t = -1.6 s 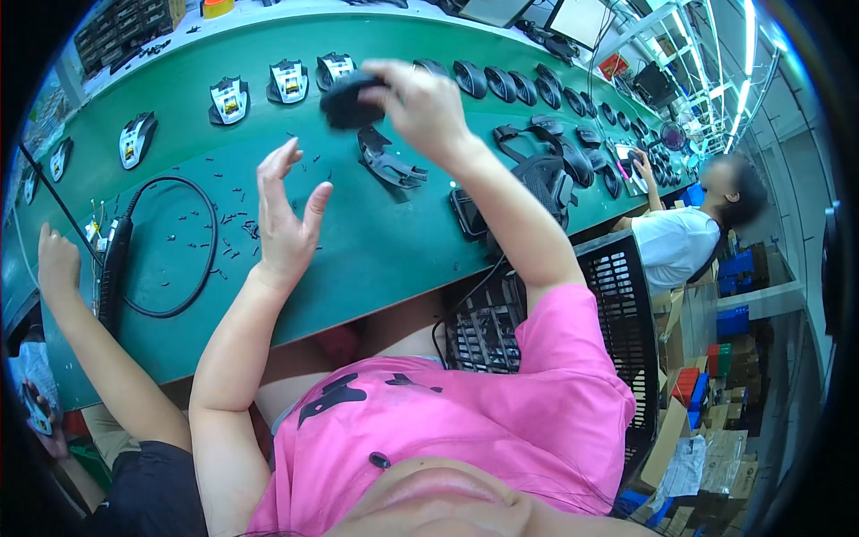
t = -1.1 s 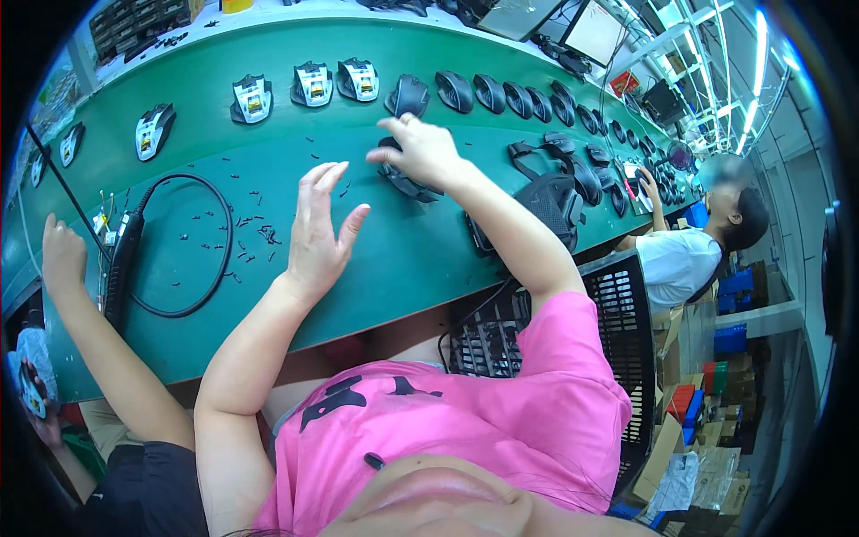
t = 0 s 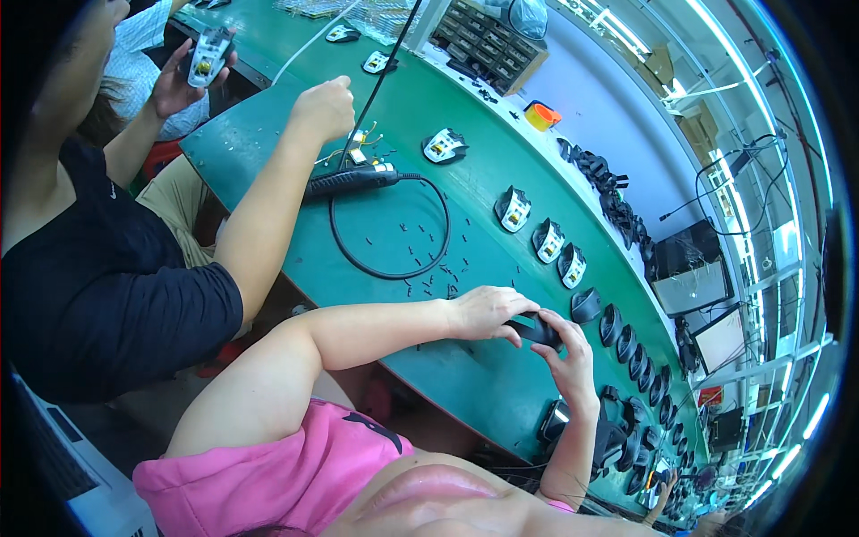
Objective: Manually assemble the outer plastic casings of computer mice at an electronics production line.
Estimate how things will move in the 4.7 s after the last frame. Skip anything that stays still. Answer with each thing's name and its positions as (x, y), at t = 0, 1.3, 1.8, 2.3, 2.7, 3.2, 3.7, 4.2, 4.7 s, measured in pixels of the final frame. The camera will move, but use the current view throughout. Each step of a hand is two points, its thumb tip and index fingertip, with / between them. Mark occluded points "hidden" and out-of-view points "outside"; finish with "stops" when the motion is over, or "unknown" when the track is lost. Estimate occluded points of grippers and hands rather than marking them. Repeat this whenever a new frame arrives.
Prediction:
black mouse top cover: (536, 329) (575, 260) (520, 313) hidden hidden hidden hidden hidden hidden
computer mouse body: (572, 264) (572, 266) (514, 315) (507, 316) (506, 324) (536, 331) (525, 332) (598, 290) (589, 309)
left hand: (517, 340)/(536, 308) (503, 313)/(518, 289) (525, 283)/(517, 285) (503, 276)/(529, 308) (517, 280)/(533, 318) (530, 323)/(548, 296) (519, 332)/(537, 307) (519, 324)/(531, 280) (502, 314)/(516, 289)
right hand: (531, 346)/(545, 315) (566, 263)/(585, 262) (513, 327)/(540, 295) (517, 343)/(530, 309) (505, 359)/(507, 331) (536, 335)/(560, 312) (528, 333)/(546, 318) (597, 298)/(612, 287) (595, 397)/(611, 383)

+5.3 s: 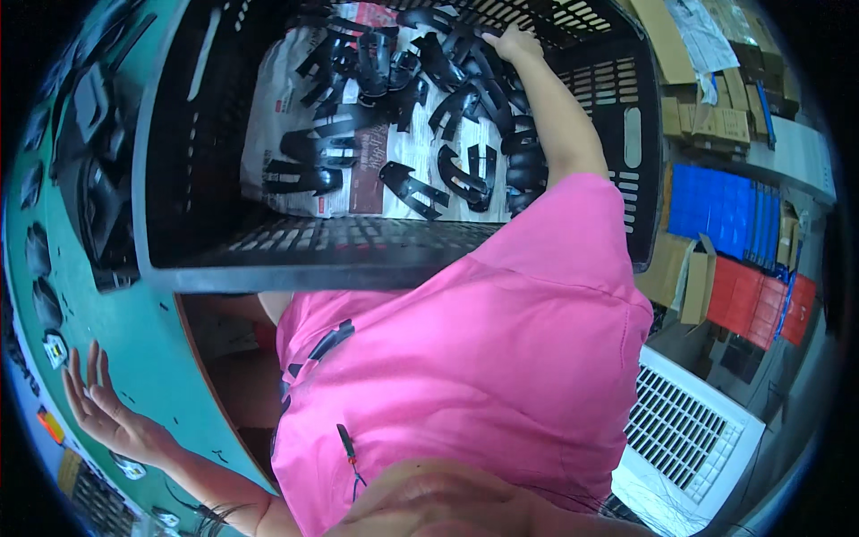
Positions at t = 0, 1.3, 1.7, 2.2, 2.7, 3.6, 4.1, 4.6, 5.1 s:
bunch of black mouse covers: (463, 74) (334, 115) (384, 13) (64, 378) (178, 454) (175, 463) stops
black mouse top cover: hidden hidden hidden hidden hidden (156, 456) (111, 430) (95, 415) (124, 406)
left hand: (91, 385)/(70, 359) (355, 58)/(304, 70) outside unknown
right hand: (477, 33)/(508, 26) (332, 108)/(341, 75) (330, 14)/outside unknown

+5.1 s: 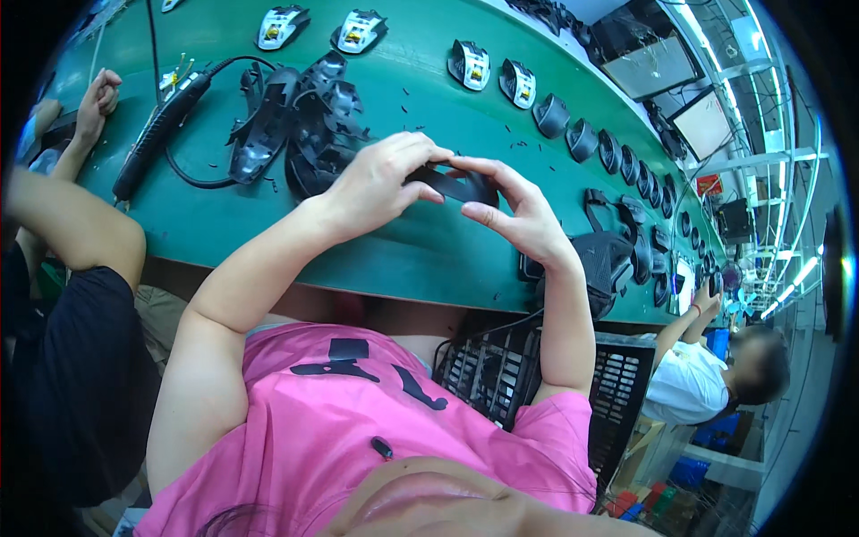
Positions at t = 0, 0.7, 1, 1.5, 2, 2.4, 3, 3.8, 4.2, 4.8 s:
computer mouse body: (517, 83) (517, 83) (517, 83) (519, 81) (522, 96) (460, 144) (449, 161) (430, 164) (411, 173) (437, 174)
black mouse top cover: (454, 183) (492, 119) (551, 66) (521, 79) (529, 95) (463, 138) (451, 162) hidden hidden hidden
left hand: (430, 195)/(451, 154) (439, 185)/(440, 157) (449, 217)/(462, 190) (449, 220)/(465, 199) (454, 194)/(455, 147) (456, 127)/(461, 118) (439, 136)/(446, 130) (418, 120)/(457, 149) (402, 106)/(440, 115) (405, 124)/(433, 130)
right hand: (463, 212)/(458, 163) (488, 139)/(510, 108) (539, 69)/(558, 63) (514, 88)/(537, 76) (536, 103)/(542, 88) (466, 173)/(488, 121) (469, 187)/(495, 139) (453, 199)/(456, 145) (446, 224)/(422, 196) (436, 211)/(438, 150)

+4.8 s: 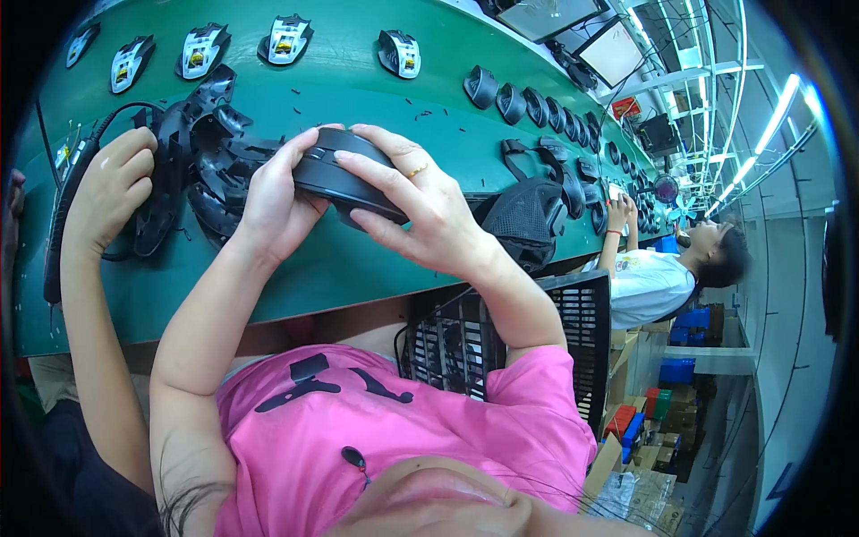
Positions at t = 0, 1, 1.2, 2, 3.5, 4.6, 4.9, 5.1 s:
computer mouse body: (349, 175) (342, 188) (438, 82) (476, 88) stops
black mouse top cover: hidden hidden hidden hidden (350, 143) (367, 128) (362, 133) (341, 135)
left hand: (304, 130)/(335, 128) (310, 143)/(356, 163) (330, 143)/(367, 171) (384, 197)/(384, 195) (304, 89)/(304, 44) (364, 155)/(355, 85) (347, 173)/(344, 97) (325, 163)/(332, 103)
right hand: (357, 215)/(344, 154) (385, 178)/(360, 146) (449, 81)/(452, 56) (211, 137)/(203, 109) (376, 167)/(369, 123) (397, 147)/(376, 106) (398, 149)/(379, 108) (384, 147)/(366, 110)

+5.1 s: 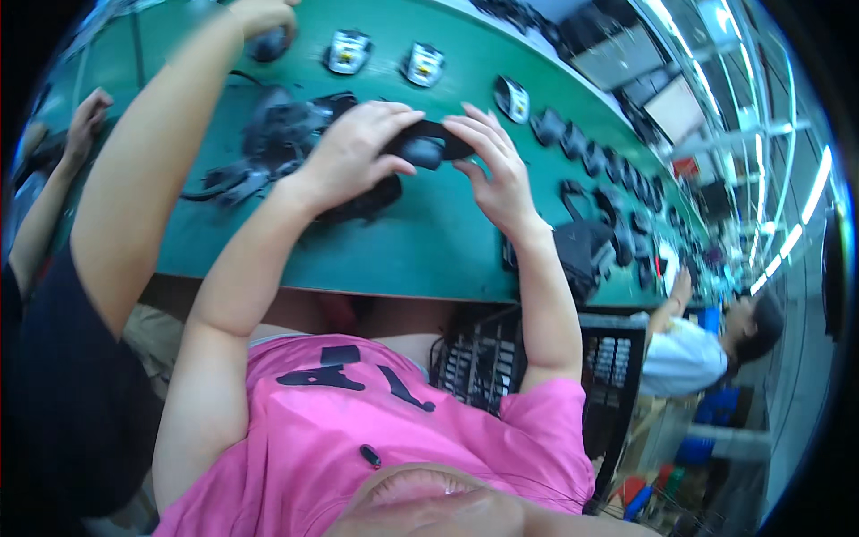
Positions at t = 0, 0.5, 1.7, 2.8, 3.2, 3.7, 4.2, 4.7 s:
computer mouse body: (511, 98) (511, 98) (511, 98) (511, 98) (532, 108) (517, 86) (431, 149) (423, 160)
black mouse top cover: (427, 144) (413, 152) (466, 129) (530, 85) (531, 108) (515, 88) (425, 150) hidden
left hand: (408, 165)/(424, 114) (403, 148)/(410, 135) (398, 148)/(409, 108) (412, 160)/(453, 137) (414, 175)/(446, 148) (418, 167)/(433, 127) (401, 121)/(411, 113) (372, 100)/(433, 117)
right hand: (462, 162)/(452, 126) (430, 180)/(427, 134) (477, 158)/(487, 113) (519, 99)/(543, 82) (523, 111)/(547, 100) (508, 109)/(533, 84) (417, 192)/(445, 121) (439, 203)/(423, 171)

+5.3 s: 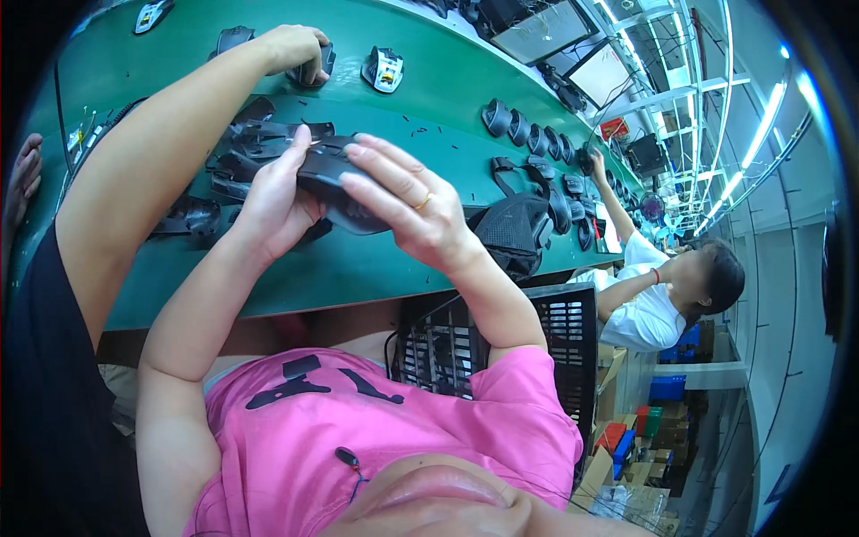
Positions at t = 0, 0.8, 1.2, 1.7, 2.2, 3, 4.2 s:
computer mouse body: (345, 183) (455, 101) stops
computer mouse body: (383, 68) (383, 68) (383, 68) (383, 68) (383, 68) (406, 73) (362, 158)
black mouse top cover: hidden (347, 168) (378, 142) (363, 152) (368, 146) (408, 68) (385, 138)
left hand: (302, 129)/(340, 139) (295, 116)/(310, 115) (337, 133)/(343, 116) (346, 185)/(355, 130) (332, 163)/(325, 130) (355, 179)/(353, 136) (370, 139)/(367, 124)
right hand: (379, 196)/(351, 171) (350, 141)/(357, 122) (424, 118)/(418, 109) (403, 154)/(393, 124) (394, 176)/(383, 127) (396, 74)/(427, 65) (391, 191)/(405, 108)

